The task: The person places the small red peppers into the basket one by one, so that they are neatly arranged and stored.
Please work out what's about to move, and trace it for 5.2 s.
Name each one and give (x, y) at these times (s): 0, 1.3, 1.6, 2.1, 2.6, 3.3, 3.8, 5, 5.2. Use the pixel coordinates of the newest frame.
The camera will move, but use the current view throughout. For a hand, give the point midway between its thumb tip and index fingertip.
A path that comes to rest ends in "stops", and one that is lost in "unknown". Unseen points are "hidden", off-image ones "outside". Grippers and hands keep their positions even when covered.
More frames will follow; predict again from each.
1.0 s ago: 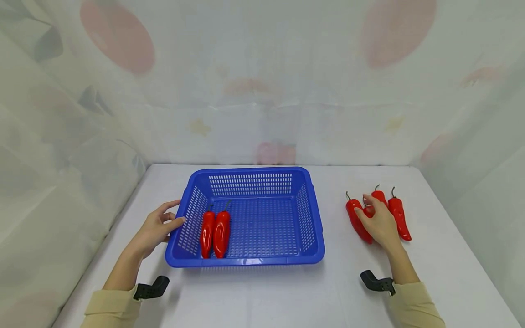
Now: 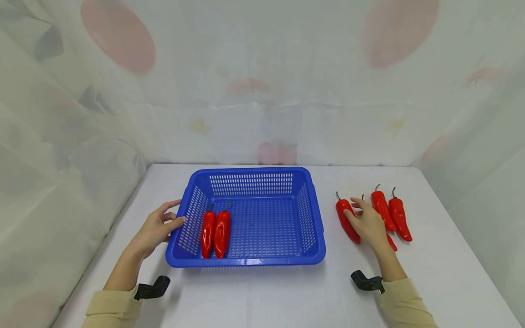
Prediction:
small red pepper: (347, 220) (345, 221) (345, 219) (346, 210) (344, 198) (334, 186) (325, 181) (293, 184) (289, 185)
right hand: (345, 207) (341, 208) (340, 205) (341, 195) (339, 182) (329, 170) (319, 164) (286, 167) (281, 168)

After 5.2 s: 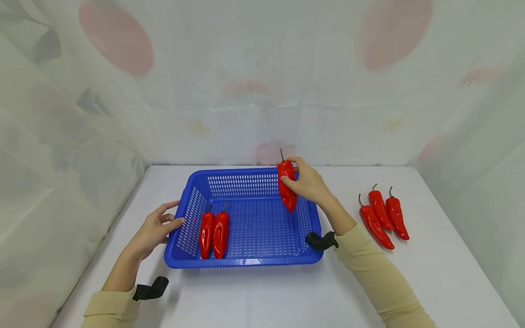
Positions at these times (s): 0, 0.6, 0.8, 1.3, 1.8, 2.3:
small red pepper: (287, 185) (273, 191) (270, 193) (262, 198) (255, 204) (248, 214)
right hand: (279, 169) (266, 175) (262, 178) (253, 184) (246, 190) (239, 201)

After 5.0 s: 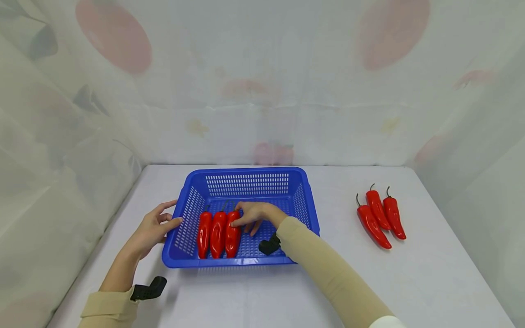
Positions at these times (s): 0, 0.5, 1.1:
right hand: (226, 220) (231, 214) (238, 203)

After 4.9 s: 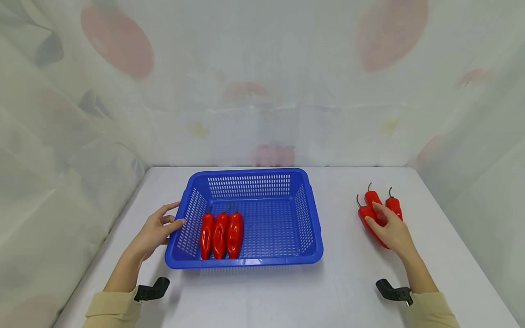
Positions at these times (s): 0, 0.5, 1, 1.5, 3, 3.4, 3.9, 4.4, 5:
small red pepper: (373, 228) (370, 230) (362, 229) (360, 228) (355, 228) (351, 223) (347, 211) (345, 197) (334, 186)
right hand: (366, 213) (364, 219) (355, 219) (355, 217) (348, 213) (345, 208) (341, 197) (339, 182) (328, 170)

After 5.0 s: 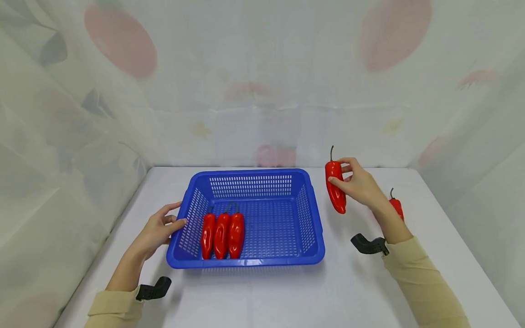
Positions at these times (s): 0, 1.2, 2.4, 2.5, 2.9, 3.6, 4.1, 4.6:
small red pepper: (336, 187) (299, 188) (270, 201) (268, 203) (263, 208) (258, 217) (256, 224) (255, 229)
right hand: (330, 171) (293, 172) (263, 187) (261, 189) (255, 195) (251, 203) (248, 210) (246, 216)

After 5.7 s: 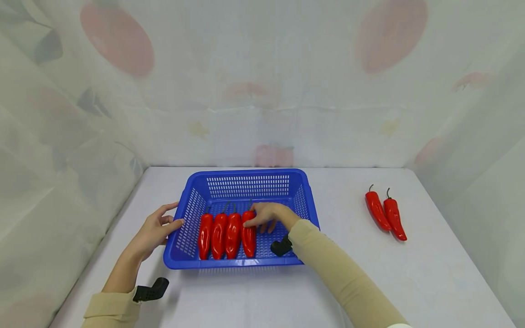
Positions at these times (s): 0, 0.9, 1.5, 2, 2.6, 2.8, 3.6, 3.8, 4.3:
right hand: (240, 220) (243, 223) (247, 213) (250, 202) (266, 188) (276, 183) (316, 180) (329, 180) (358, 184)

